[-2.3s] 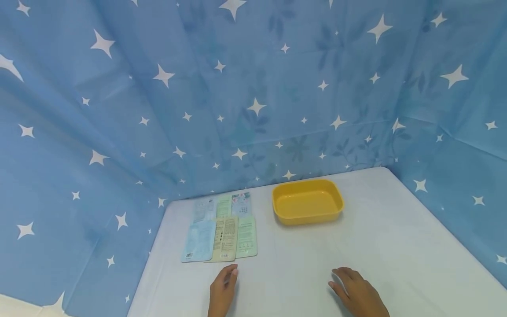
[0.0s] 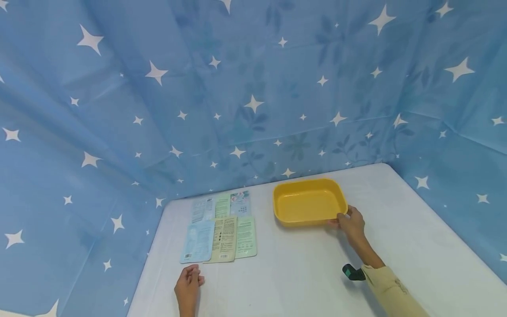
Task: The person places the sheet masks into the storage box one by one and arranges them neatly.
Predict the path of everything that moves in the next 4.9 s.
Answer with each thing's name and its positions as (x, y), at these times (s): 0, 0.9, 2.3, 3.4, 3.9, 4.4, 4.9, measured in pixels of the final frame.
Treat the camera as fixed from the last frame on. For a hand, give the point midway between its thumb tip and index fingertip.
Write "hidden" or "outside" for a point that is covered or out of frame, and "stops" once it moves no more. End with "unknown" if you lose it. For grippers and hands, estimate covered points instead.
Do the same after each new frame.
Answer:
yellow plastic storage box: (310, 203) (314, 237) (314, 246) stops
left hand: (198, 270) (200, 268) (187, 256) (181, 262) (180, 260) stops
right hand: (348, 212) (358, 250) (365, 252) stops

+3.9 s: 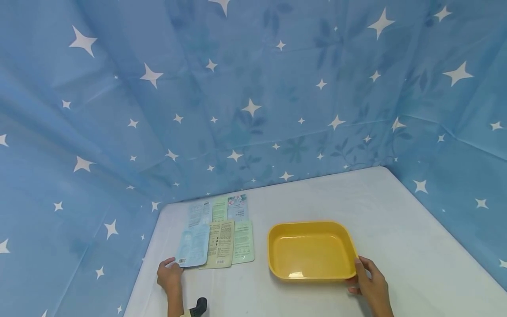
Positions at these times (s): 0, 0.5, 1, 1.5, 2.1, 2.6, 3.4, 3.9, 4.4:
light blue sheet mask packet: (193, 246) (191, 246) (187, 252) (186, 252) (242, 240) (279, 247) (299, 247) (304, 250) (312, 254)
left hand: (176, 266) (179, 263) (178, 264) (170, 258) (224, 234) (264, 234) (282, 233) (293, 238) (297, 240)

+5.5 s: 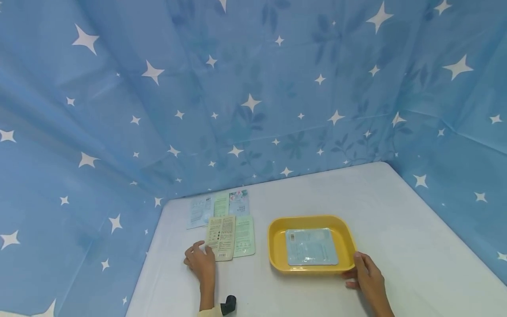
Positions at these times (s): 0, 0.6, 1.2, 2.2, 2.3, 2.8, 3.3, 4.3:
beige sheet mask packet: (219, 239) (219, 239) (219, 239) (218, 239) (218, 239) (214, 241) (209, 241) (237, 236)
left hand: (209, 246) (203, 247) (211, 248) (211, 247) (211, 248) (204, 248) (204, 248) (226, 229)

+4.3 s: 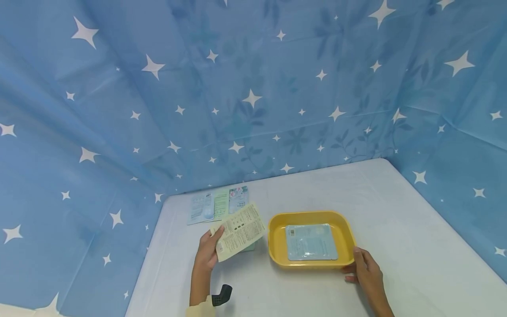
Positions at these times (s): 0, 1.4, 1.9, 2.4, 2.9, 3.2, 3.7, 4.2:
beige sheet mask packet: (238, 232) (298, 237) (302, 237) (306, 241) stops
left hand: (227, 225) (274, 222) (280, 222) (268, 221) (245, 231) (239, 237) stops

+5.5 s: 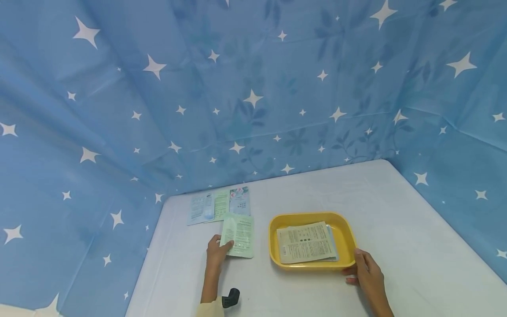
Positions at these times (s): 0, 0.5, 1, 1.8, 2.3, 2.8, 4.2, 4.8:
light green sheet mask packet: (237, 235) (235, 227) (249, 230) (280, 239) (290, 238) (296, 238) (301, 245) (301, 245)
left hand: (234, 242) (229, 230) (236, 221) (264, 226) (277, 227) (284, 228) (266, 231) (239, 237)

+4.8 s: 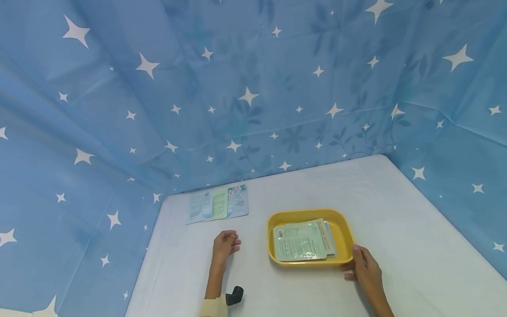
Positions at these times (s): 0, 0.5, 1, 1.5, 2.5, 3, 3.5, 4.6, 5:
pale blue printed sheet mask packet: (200, 207) (200, 207) (200, 207) (200, 207) (200, 207) (200, 207) (200, 207) (189, 213) (185, 219)
left hand: (238, 235) (209, 236) (199, 228) (199, 222) (193, 222) (191, 221) (189, 226) (183, 225) (177, 227)

